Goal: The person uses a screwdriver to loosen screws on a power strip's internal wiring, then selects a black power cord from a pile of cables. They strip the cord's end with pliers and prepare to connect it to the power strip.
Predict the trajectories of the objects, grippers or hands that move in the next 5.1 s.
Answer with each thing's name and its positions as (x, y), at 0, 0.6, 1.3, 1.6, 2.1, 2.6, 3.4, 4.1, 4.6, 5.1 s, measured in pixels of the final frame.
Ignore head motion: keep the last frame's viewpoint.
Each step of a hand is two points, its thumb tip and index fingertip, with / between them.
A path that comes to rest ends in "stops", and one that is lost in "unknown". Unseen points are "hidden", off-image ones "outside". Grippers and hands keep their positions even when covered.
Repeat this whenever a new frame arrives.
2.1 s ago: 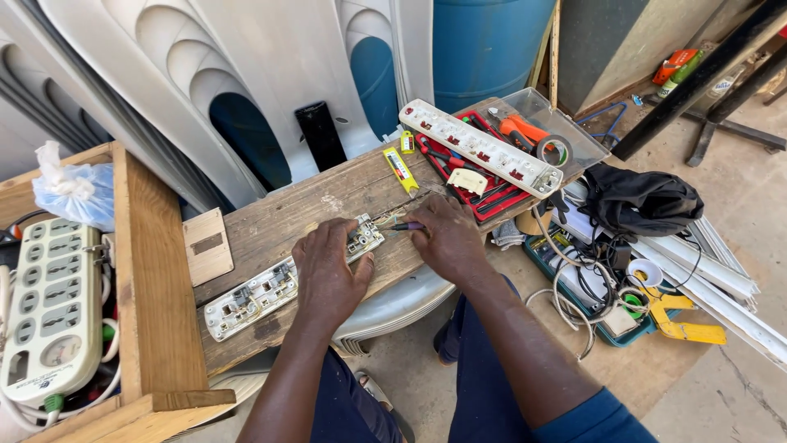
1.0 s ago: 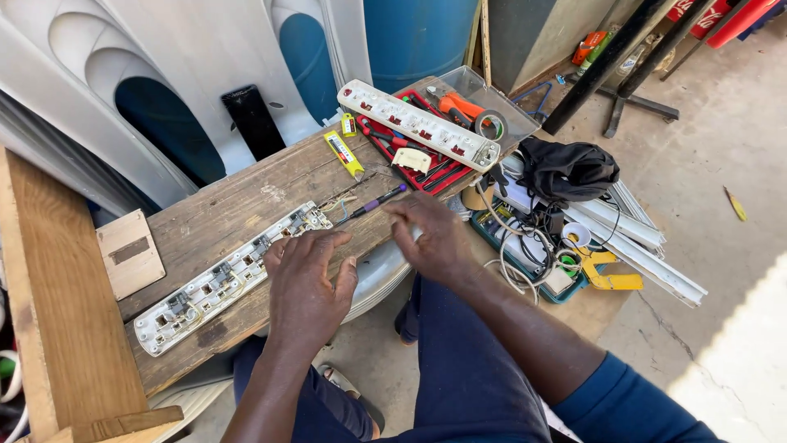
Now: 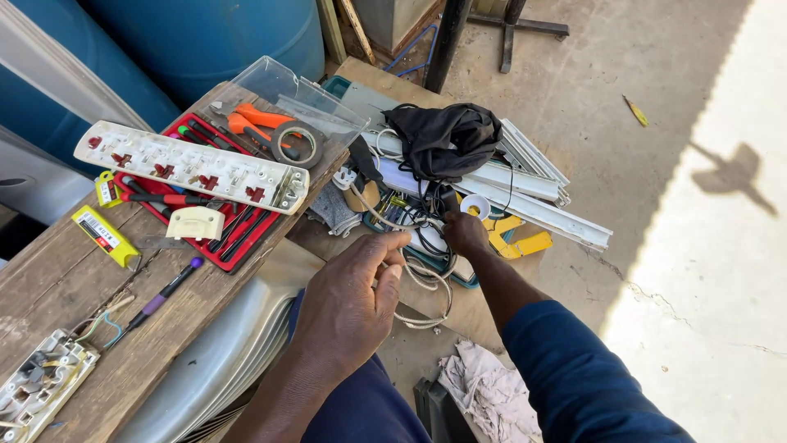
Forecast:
black power cord: (437, 212) (438, 202) (480, 185) (499, 189) (498, 200) (438, 241) (443, 239) (447, 227) (481, 163) (476, 185)
off-white cable: (427, 295) (427, 295) (427, 295) (427, 295) (418, 288) (411, 306) (399, 267) (464, 312) (447, 273) (446, 286)
grey cable with white plug: (379, 217) (379, 217) (379, 217) (379, 217) (372, 221) (382, 230) (391, 238) (390, 242) (381, 251) (370, 260)
left hand: (394, 270)/(407, 238) (408, 274)/(416, 250) (407, 279)/(403, 251) (434, 288)/(416, 248) (420, 229)/(426, 219) (466, 247)/(465, 244) (448, 301)/(463, 271) (426, 284)/(413, 266) (332, 253)/(336, 232) (328, 252)/(332, 225)
right hand: (448, 225)/(443, 222) (461, 170)/(460, 174) (508, 87)/(508, 106) (548, 63)/(540, 76) (520, 120)/(513, 114) (435, 249)/(432, 241) (459, 239)/(449, 220) (484, 238)/(468, 208) (554, 138)/(549, 120) (540, 138)/(529, 129)

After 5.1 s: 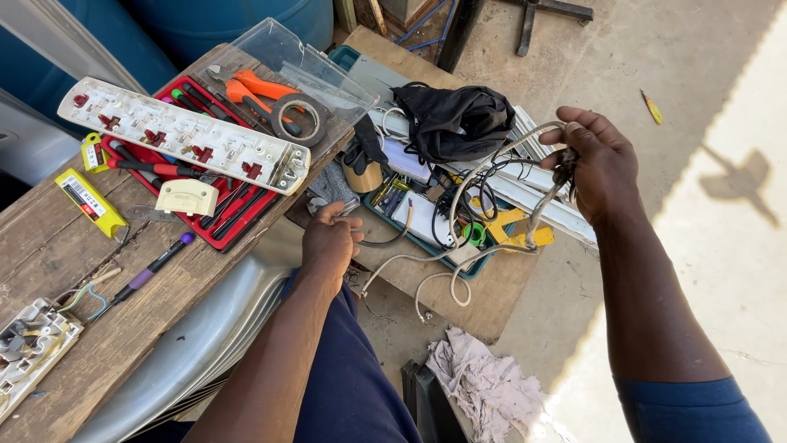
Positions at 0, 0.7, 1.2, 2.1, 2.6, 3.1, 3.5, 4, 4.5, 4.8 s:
black power cord: (498, 172) (533, 147) (539, 174) (497, 151) (479, 208) (470, 212) (486, 204) (488, 212) (481, 233) (441, 241)
off-white cable: (455, 273) (442, 304) stops
grey cable with white plug: (381, 242) (343, 250) stops
thin black wire with plug: hidden hidden hidden hidden hidden (443, 255) (437, 261) (416, 272) (393, 283) (379, 290)
left hand: (338, 231)/(343, 204) (415, 241)/(409, 209) (461, 228)/(463, 230) (479, 222)/(480, 172) (457, 228)/(459, 221) (445, 218)/(456, 208) (411, 221)/(417, 218) (474, 218)/(469, 194) (416, 217)/(424, 202) (388, 193)/(390, 195)
right hand: (567, 127)/(557, 117) (675, 33)/outside outside (494, 157)/(486, 184) (503, 175)/(501, 171) (471, 219)/(481, 210) (523, 198)/(531, 218) (516, 193)/(502, 205) (576, 195)/(573, 171) (534, 227)/(533, 201)

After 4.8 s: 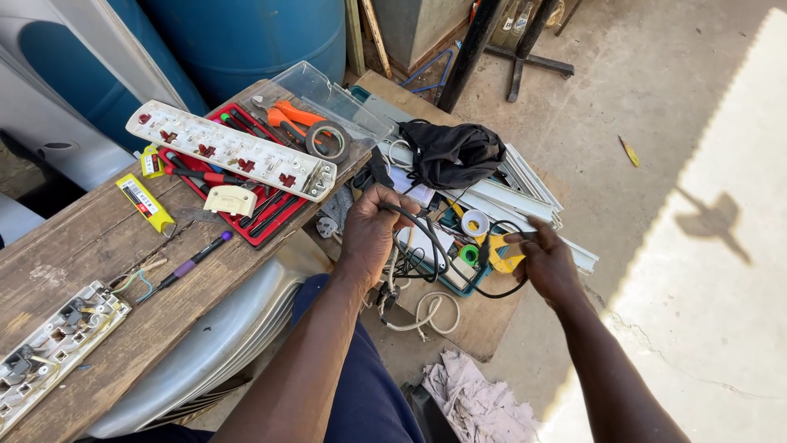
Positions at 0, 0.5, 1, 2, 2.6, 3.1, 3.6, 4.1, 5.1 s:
black power cord: (443, 252) (429, 255) (439, 274) (499, 179) (515, 185) (534, 211) (473, 204) (470, 210) (469, 234)
thin black wire with plug: (389, 290) (391, 295) (401, 312) (434, 277) (442, 277) (434, 279) (427, 281) (423, 276) (428, 279)
left hand: (400, 207)/(401, 208) (411, 243)/(415, 240) (419, 272)/(432, 268) (489, 115)/(493, 104) (477, 218)/(485, 181) (491, 239)/(498, 229) (440, 208)/(454, 209) (445, 212)/(456, 198) (443, 172)/(456, 178)
right hand: (522, 244)/(521, 222) (439, 224)/(429, 230) (443, 233)/(444, 233) (486, 188)/(482, 174) (526, 159)/(511, 175) (588, 152)/(575, 161) (484, 219)/(477, 205) (467, 214)/(460, 208) (489, 192)/(472, 200)

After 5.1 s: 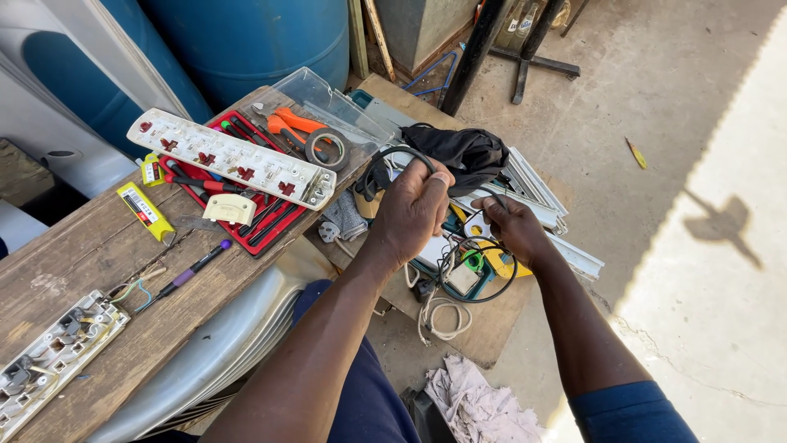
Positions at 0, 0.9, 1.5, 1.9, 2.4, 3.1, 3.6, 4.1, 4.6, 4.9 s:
black power cord: (467, 240) (432, 216) (429, 239) (409, 210) (400, 187) (416, 208) (306, 273) (296, 344) (237, 377) (203, 369)
thin black wire with plug: (425, 285) (407, 313) (387, 342) (398, 325) (427, 315) (369, 375) (333, 391) (362, 348) (335, 331) (339, 333)
left hand: (439, 178)/(452, 185) (486, 272)/(481, 270) (444, 220)/(447, 201) (428, 196)/(459, 171) (375, 206)/(402, 196) (326, 255)/(344, 228) (293, 302)/(326, 259) outside/(275, 423) outside (191, 435)/(201, 392)
right hand: (488, 196)/(471, 205) (529, 143)/(495, 129) (463, 260)/(469, 202) (441, 262)/(448, 261) (515, 199)/(511, 202) (641, 160)/(617, 155) (365, 273)/(366, 267) (374, 338)/(363, 302) (345, 315)/(351, 311) (310, 368)/(307, 357)

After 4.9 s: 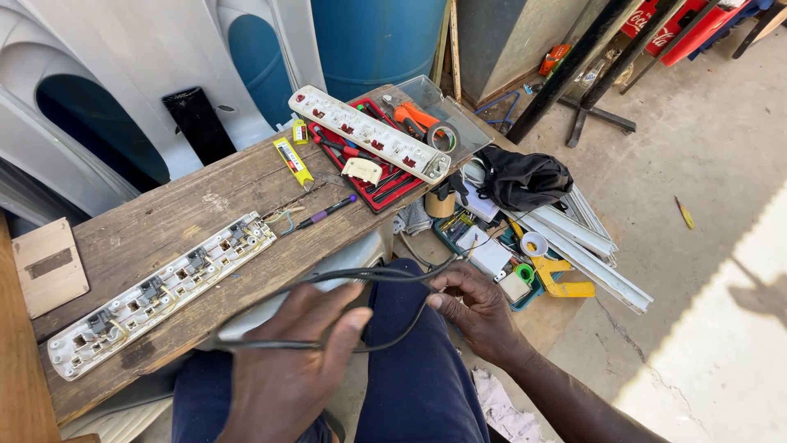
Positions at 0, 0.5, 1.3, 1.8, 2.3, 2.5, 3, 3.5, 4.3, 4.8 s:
black power cord: (357, 276) (421, 271) (489, 237) (559, 249) (589, 196) (587, 216) (566, 202) (474, 145) (365, 252) (305, 217)
thin black wire with plug: (449, 280) (458, 282) (490, 315) (502, 294) (458, 305) (459, 313) hidden hidden (429, 276) (432, 269)
left hand: (357, 314)/(359, 290) (455, 240)/(435, 276) (360, 282)/(355, 236) (420, 299)/(420, 284) (385, 341)/(365, 323) (436, 308)/(430, 266) (509, 254)/(478, 240) (493, 174)/(483, 203) (254, 245)/(333, 277) outside/(106, 130)
right hand: (431, 297)/(426, 291) (471, 284)/(484, 252) (748, 184)/(722, 181) outside outside outside (734, 49)/(729, 44) (639, 148)/(630, 125) (447, 281)/(445, 266) (438, 264)/(448, 270)

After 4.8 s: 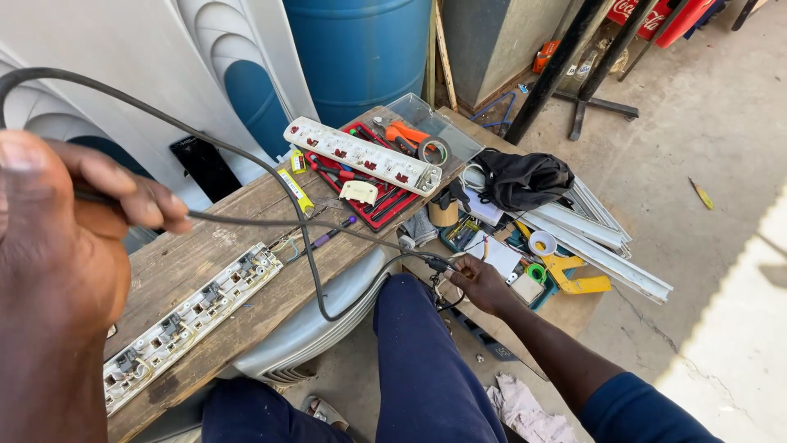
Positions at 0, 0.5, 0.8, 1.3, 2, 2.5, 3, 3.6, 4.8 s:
black power cord: (307, 240) (348, 243) (337, 252) (341, 259) (339, 262) (344, 275) (360, 263) (348, 269) (216, 209)
off-white cable: (440, 289) (440, 289) (440, 289) (440, 289) (440, 289) (440, 289) (474, 273) (497, 255) (372, 351)
thin black wire with plug: (440, 277) (440, 280) (444, 281) (451, 282) (447, 281) (452, 283) (460, 277) (535, 209) hidden
left hand: (21, 150)/(117, 185) (288, 185)/(273, 154) (455, 265)/(453, 247) (445, 252)/(457, 243) (444, 251)/(459, 248) (436, 258)/(435, 261) (439, 232)/(435, 229) (421, 228)/(416, 222) (152, 350)/(173, 302)
right hand: (446, 270)/(456, 276) (470, 251)/(480, 253) (473, 249)/(477, 245) (456, 270)/(449, 258) (457, 254)/(456, 253) (470, 259)/(471, 258) (492, 241)/(497, 240) (596, 126)/(595, 119) (368, 92)/(343, 65)

